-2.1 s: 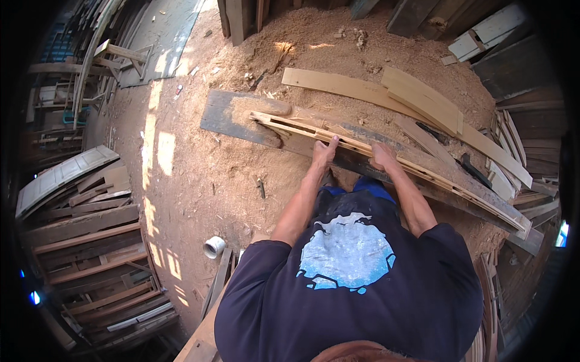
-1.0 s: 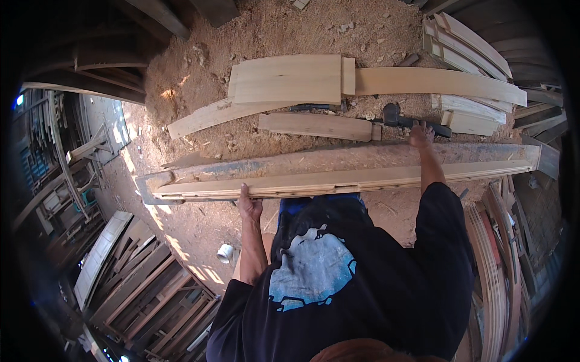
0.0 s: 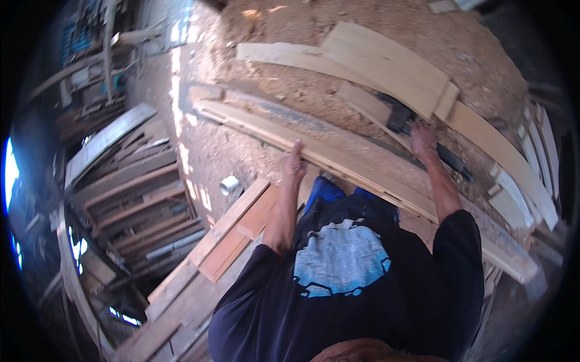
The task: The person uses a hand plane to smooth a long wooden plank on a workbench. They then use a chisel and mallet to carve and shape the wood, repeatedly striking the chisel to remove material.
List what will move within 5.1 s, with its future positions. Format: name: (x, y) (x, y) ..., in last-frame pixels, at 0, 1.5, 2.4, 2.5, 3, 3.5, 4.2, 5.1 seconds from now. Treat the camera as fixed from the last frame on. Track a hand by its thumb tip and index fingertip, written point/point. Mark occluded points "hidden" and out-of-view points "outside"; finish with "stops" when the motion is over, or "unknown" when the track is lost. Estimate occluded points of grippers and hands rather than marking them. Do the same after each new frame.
long mortised wooden plank: (353, 172) (358, 168) (359, 172) (357, 170) (360, 169) (345, 161) (326, 156) (330, 175)
black-handled hatchet: (417, 130) (401, 139) (379, 133) stops
chisel with worn wooden handle: (401, 107) (401, 107) (401, 107) (401, 107) (401, 107) (392, 103) (404, 117) (306, 182)
slim dark chisel: (456, 164) (456, 164) (450, 161) (448, 162) (439, 150) (343, 109) stops
left hand: (298, 141)/(299, 139) (304, 134)/(303, 134) (299, 140)/(297, 139) (299, 140)/(296, 138) (303, 139)/(300, 139) (307, 139)/(306, 140) (309, 137)/(308, 137) (309, 188)/(306, 172)
right hand: (415, 141)/(416, 125) (400, 143)/(403, 133) (453, 170)/(455, 158) (450, 170)/(452, 162) (445, 164)/(449, 158) (398, 112)/(400, 103) (409, 126)/(410, 111) (396, 140)/(401, 123)

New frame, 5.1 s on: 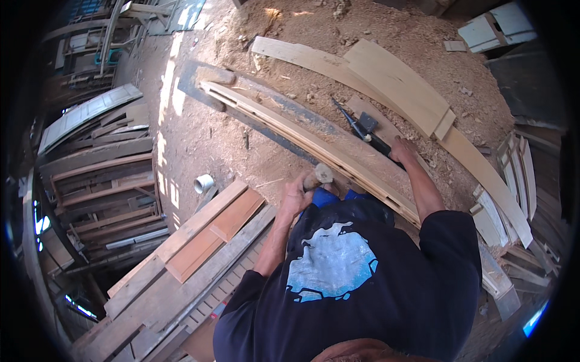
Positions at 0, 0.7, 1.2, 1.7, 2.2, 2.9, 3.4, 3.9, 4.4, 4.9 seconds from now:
long mortised wooden plank: (358, 174) (358, 174) (358, 174) (358, 174) (299, 136) (292, 134) (309, 146) (342, 169) (344, 166) (287, 121)
black-handled hatchet: (381, 145) (381, 137) (399, 137) (302, 111) (301, 114) (296, 112) (289, 113) stops
chisel with worn wooden handle: (315, 178) (318, 178) (243, 146) (193, 92) (202, 87) (203, 88) (204, 88) (207, 90) (210, 88) (211, 90)
left hand: (313, 187)/(313, 170) (317, 187)/(316, 169) (258, 144)/(252, 136) (208, 89)/(206, 91) (218, 86)/(215, 86) (218, 88)/(214, 86) (219, 89)/(215, 85) (219, 88)/(216, 83) (223, 86)/(219, 82) (227, 88)/(222, 85)
right hand: (394, 154)/(400, 140) (395, 147)/(397, 143) (416, 154)/(420, 146) (316, 124)/(328, 118) (317, 130)/(325, 120) (310, 121)/(315, 111) (314, 191)/(320, 193) (303, 147)/(319, 134) (304, 140)/(308, 133) (317, 136)/(326, 127)

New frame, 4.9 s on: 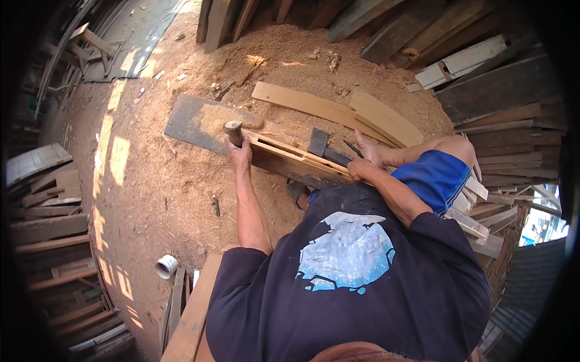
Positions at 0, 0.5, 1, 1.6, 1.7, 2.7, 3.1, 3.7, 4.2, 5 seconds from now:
black-handled hatchet: (333, 155) (329, 154) (329, 144) (403, 96) (412, 94) (439, 98) (434, 96) (349, 100) (341, 112) (418, 86)
chisel with worn wooden handle: (236, 136) (252, 151) (252, 154) (254, 156) (251, 154) (272, 129) (276, 128) (282, 128) (290, 142) (286, 142)
left hand: (244, 136)/(232, 133) (264, 151)/(253, 149) (264, 153)/(252, 149) (264, 157)/(253, 154) (261, 155)/(251, 153) (288, 122)/(280, 120) (291, 122)/(283, 118) (295, 125)/(288, 120) (303, 135)/(297, 131) (300, 136)/(291, 133)
right hand: (352, 174)/(353, 166) (339, 164)/(340, 149) (331, 156)/(330, 151) (380, 107)/(375, 103) (386, 105)/(381, 103) (416, 107)/(411, 88) (409, 107)/(403, 91) (346, 114)/(338, 98) (335, 122)/(335, 111) (379, 94)/(380, 95)

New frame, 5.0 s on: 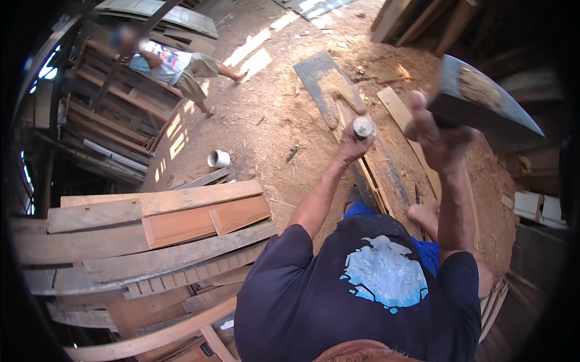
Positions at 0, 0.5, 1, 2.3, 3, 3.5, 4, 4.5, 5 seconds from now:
black-handled hatchet: (458, 113) (408, 118) (445, 106) (410, 114) (467, 119) (425, 102) (402, 110) (393, 145) (434, 191)
chisel with worn wooden handle: (362, 129) (355, 117) (358, 122) (353, 132) (359, 128) (360, 145) (359, 147) (356, 152) (372, 186)
left hand: (374, 134)/(370, 126) (371, 123)/(369, 114) (372, 127)/(368, 123) (370, 131)/(365, 130) (373, 133)/(369, 132) (375, 147)/(371, 146) (378, 150)/(371, 146) (374, 154)/(370, 139) (383, 187)/(379, 179)
right hand: (416, 99)/(419, 102) (400, 139)/(402, 128) (414, 120)/(419, 113) (399, 135)/(404, 127) (435, 132)/(439, 124) (414, 123)/(417, 109) (400, 132)/(404, 120) (393, 161)/(394, 149) (420, 195)/(422, 194)

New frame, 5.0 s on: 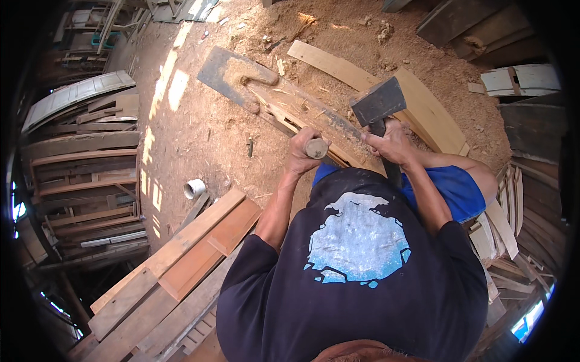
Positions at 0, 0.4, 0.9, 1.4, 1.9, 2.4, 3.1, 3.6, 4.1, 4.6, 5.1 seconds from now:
black-handled hatchet: (381, 122) (379, 107) (409, 67) (322, 81) (309, 98) (308, 63) (329, 84) (318, 102) (305, 100) (308, 94) (348, 75)
chisel with worn wooden handle: (315, 148) (275, 100) (286, 100) (297, 101) (294, 117) (292, 119) (278, 105) (298, 115) (290, 122) (284, 121) (276, 111)
left hand: (327, 143)/(318, 138) (295, 94)/(286, 94) (304, 96)/(297, 95) (314, 96)/(306, 92) (309, 110)/(302, 103) (309, 113)/(300, 111) (299, 100)/(295, 98) (316, 103)/(307, 96) (308, 115)/(297, 106) (301, 111)/(293, 101) (294, 101)/(289, 106)
right hand: (366, 135)/(369, 131) (362, 124)/(367, 117) (380, 87)/(386, 79) (328, 101)/(329, 82) (316, 112)/(313, 103) (285, 98)/(289, 90) (329, 118)/(326, 103) (330, 109)/(325, 94) (314, 116)/(316, 110) (321, 131)/(313, 110) (332, 116)/(332, 104)

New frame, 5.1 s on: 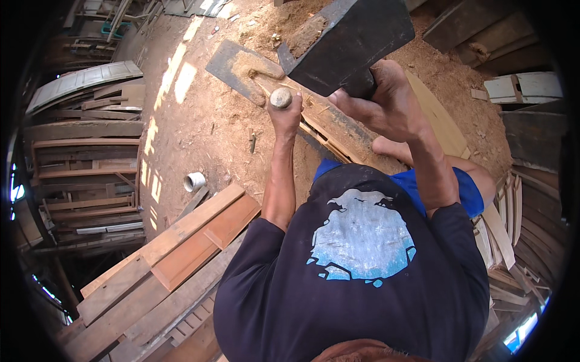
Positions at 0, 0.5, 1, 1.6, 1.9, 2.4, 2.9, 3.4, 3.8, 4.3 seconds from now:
black-handled hatchet: (352, 59) (329, 94) (319, 109) (320, 77) (331, 68) (311, 89) (330, 71) (330, 72) (322, 102) (347, 103)
chisel with worn wooden handle: (281, 100) (298, 114) (298, 126) (290, 114) (293, 115) (306, 128) (311, 132) (313, 134) (317, 138) (319, 132)
left hand: (299, 92)/(293, 97) (315, 106)/(304, 97) (318, 119)/(306, 108) (309, 106)/(303, 99) (312, 111)/(301, 99) (321, 124)/(315, 119) (330, 128)/(321, 125) (330, 130)/(322, 129) (334, 136)/(326, 124) (336, 129)/(327, 127)
right hand: (335, 96)/(336, 86) (333, 103)/(330, 94) (320, 115)/(316, 103) (328, 111)/(320, 89) (331, 105)/(333, 91) (322, 113)/(317, 98) (323, 107)/(323, 89) (322, 106)/(330, 94) (338, 119)/(331, 106) (351, 118)/(345, 102)

